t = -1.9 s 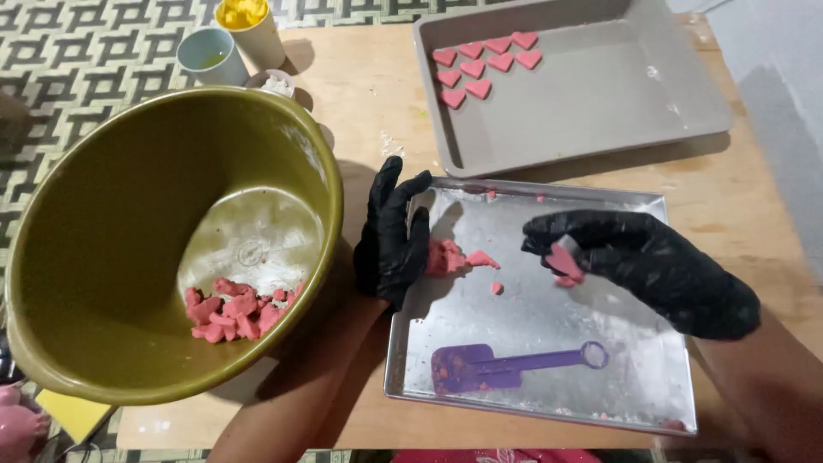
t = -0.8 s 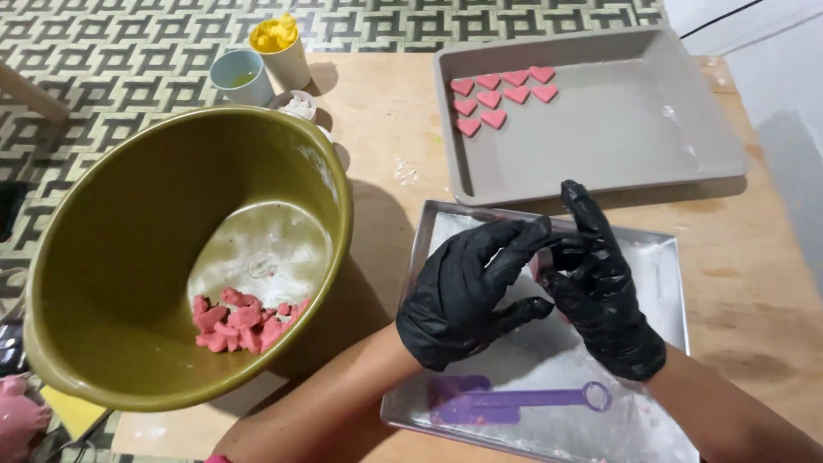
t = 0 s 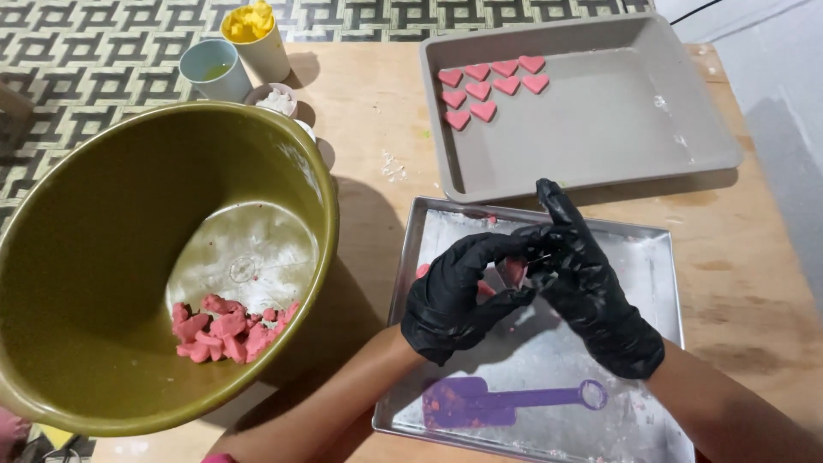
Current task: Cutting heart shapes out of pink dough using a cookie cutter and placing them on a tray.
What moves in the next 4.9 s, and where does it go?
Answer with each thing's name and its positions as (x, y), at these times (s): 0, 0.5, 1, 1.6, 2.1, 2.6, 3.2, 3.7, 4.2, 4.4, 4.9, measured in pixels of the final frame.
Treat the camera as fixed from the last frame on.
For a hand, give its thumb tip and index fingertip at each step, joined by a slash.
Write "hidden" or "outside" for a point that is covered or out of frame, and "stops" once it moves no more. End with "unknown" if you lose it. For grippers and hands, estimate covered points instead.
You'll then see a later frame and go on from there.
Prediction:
metal heart-shaped cookie cutter: (509, 273) (529, 282) hidden hidden hidden hidden hidden hidden (516, 289) (513, 290) (511, 265)
pink dough heart: (514, 270) hidden hidden hidden hidden hidden hidden hidden (518, 287) (516, 288) (531, 238)
left hand: (537, 292)/(530, 238) (536, 308)/(538, 257) (540, 321)/(548, 260) (541, 309)/(541, 252) (549, 302)/(551, 256) (546, 306)/(549, 267) (548, 310)/(551, 271) (545, 311)/(550, 273) (541, 310)/(543, 263) (546, 307)/(546, 266) (535, 281)/(528, 236)
right hand: (525, 277)/(541, 191) (516, 298)/(506, 236) (523, 290)/(514, 228) (520, 284)/(511, 223) (521, 289)/(512, 225) (522, 291)/(512, 223) (522, 292)/(514, 230) (529, 289)/(523, 234) (514, 294)/(492, 231) (513, 297)/(481, 246) (535, 241)/(523, 222)

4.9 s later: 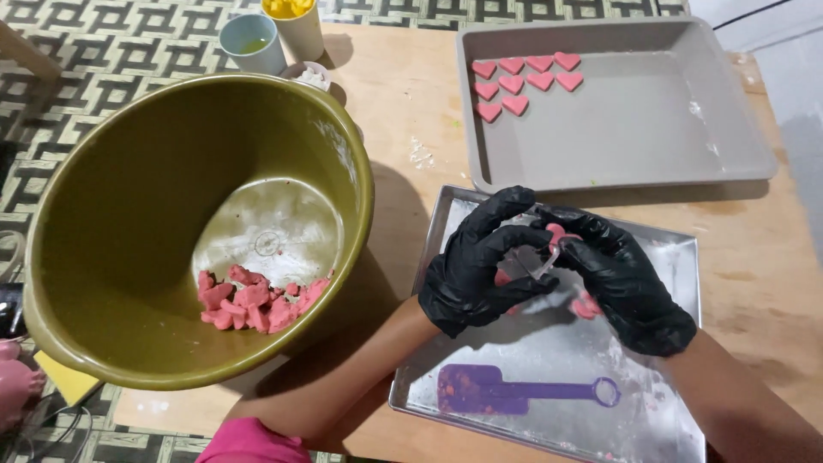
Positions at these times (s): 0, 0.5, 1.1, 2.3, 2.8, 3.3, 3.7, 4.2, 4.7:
metal heart-shaped cookie cutter: (536, 261) hidden hidden hidden (565, 302) (561, 254) (558, 220) (544, 250) (544, 250)
pink dough heart: (556, 237) (591, 187) (541, 105) stops
small lump of pink dough scraps: (585, 306) (585, 306) (585, 306) (585, 306) (585, 306) (585, 306) (585, 306) (524, 295) (460, 282)
left hand: (560, 279)/(556, 233) (575, 340)/(591, 323) (571, 341)/(585, 318) (571, 339)/(586, 313) (572, 315)/(576, 282) (557, 296)/(573, 268) (570, 297)/(575, 259) (425, 224)/(425, 199) (450, 246)/(439, 212)
right hand: (560, 239)/(549, 220) (585, 196)/(580, 157) (547, 102)/(541, 81) (565, 80)/(566, 63) (576, 285)/(548, 263) (556, 296)/(538, 283) (568, 259)/(573, 208) (572, 323)/(568, 298) (437, 306)/(426, 248)

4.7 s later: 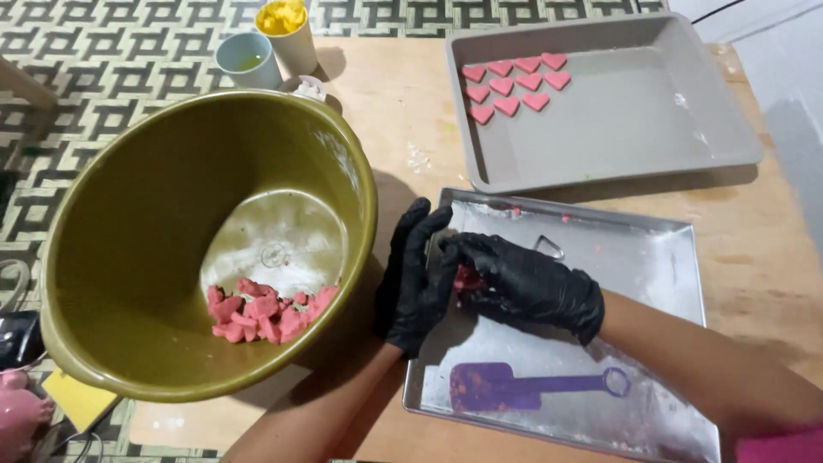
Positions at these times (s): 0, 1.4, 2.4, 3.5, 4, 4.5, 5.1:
small lump of pink dough scraps: (468, 278) (508, 263) hidden (590, 255) (571, 261) (581, 290) (571, 297)
left hand: (455, 244)/(443, 212) (438, 248)/(452, 215) (439, 254)/(452, 220) (455, 258)/(455, 218) (430, 266)/(458, 214) (441, 258)/(452, 215) (439, 258)/(452, 212)
right hand: (447, 303)/(432, 247) (518, 279)/(503, 258) (535, 318)/(499, 302) (577, 279)/(571, 290) (568, 259)/(544, 281) (558, 263)/(530, 249) (550, 279)/(537, 269)

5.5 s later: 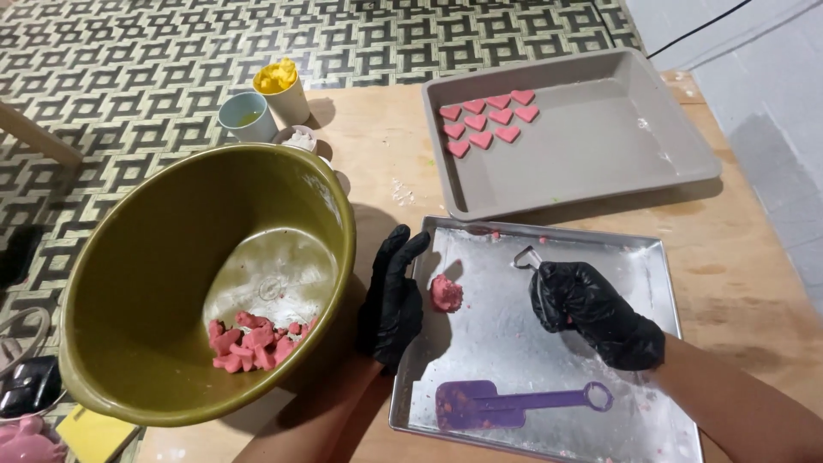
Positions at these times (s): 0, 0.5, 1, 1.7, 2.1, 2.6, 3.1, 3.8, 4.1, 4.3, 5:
small lump of pink dough scraps: (527, 302) (522, 286) (545, 269) (540, 268) (550, 259) (562, 303) (558, 268) (547, 282) (542, 288) (543, 292) (523, 277)
right hand: (536, 273)/(537, 298) (520, 287)/(496, 269) (521, 274)/(515, 259) (535, 254)/(523, 251) (553, 247)/(520, 239) (541, 264)/(559, 311) (562, 241)/(526, 248) (546, 260)/(564, 316) (517, 311)/(505, 279) (519, 304)/(505, 298) (520, 286)/(500, 263)

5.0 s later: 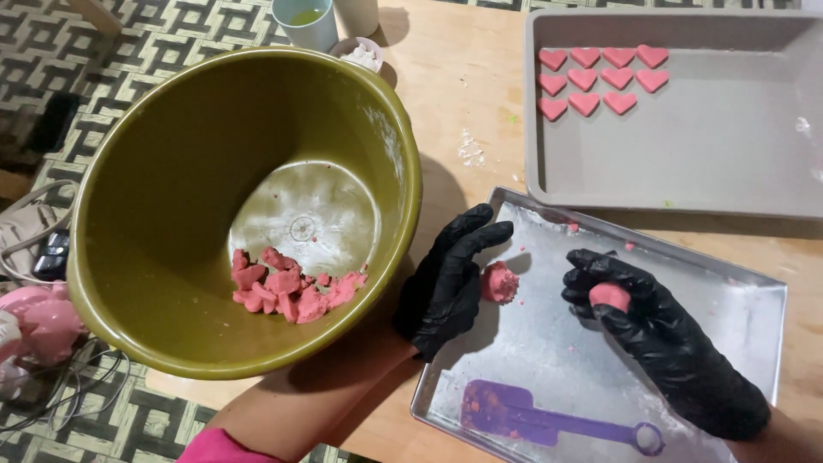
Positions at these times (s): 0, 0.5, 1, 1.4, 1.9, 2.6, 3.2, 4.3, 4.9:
small lump of pink dough scraps: (610, 297) (626, 318) (627, 311) (648, 321) (613, 296) (664, 323) (627, 316) (608, 319) (618, 352)
right hand: (604, 308)/(582, 271) (622, 293)/(608, 301) (598, 317)/(590, 309) (614, 313)/(608, 333) (598, 316)/(593, 273) (632, 311)/(625, 347) (597, 332)/(596, 286) (608, 317)/(587, 295) (571, 349)/(577, 352)

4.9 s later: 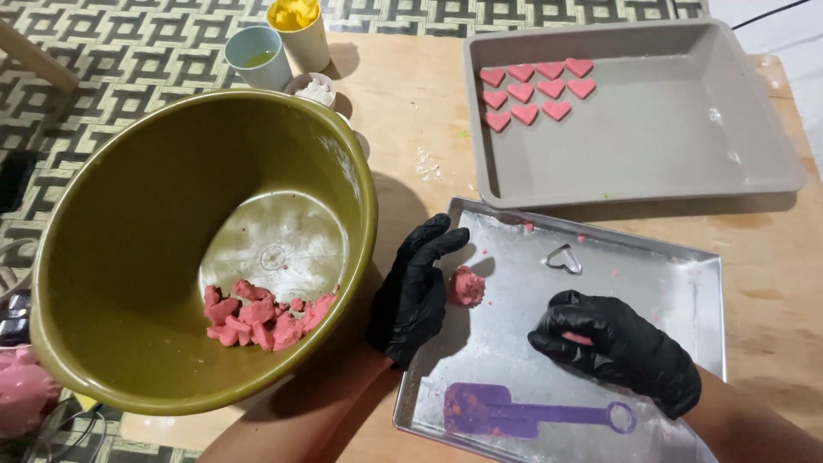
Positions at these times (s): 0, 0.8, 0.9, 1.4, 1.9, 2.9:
small lump of pink dough scraps: (577, 338) (597, 325) (583, 310) (553, 317) (586, 326) (593, 312)
right hand: (536, 341)/(541, 344) (561, 313)/(579, 307) (551, 320)/(551, 266) (543, 326)/(521, 292) (535, 319)/(526, 304) (550, 315)/(553, 297)

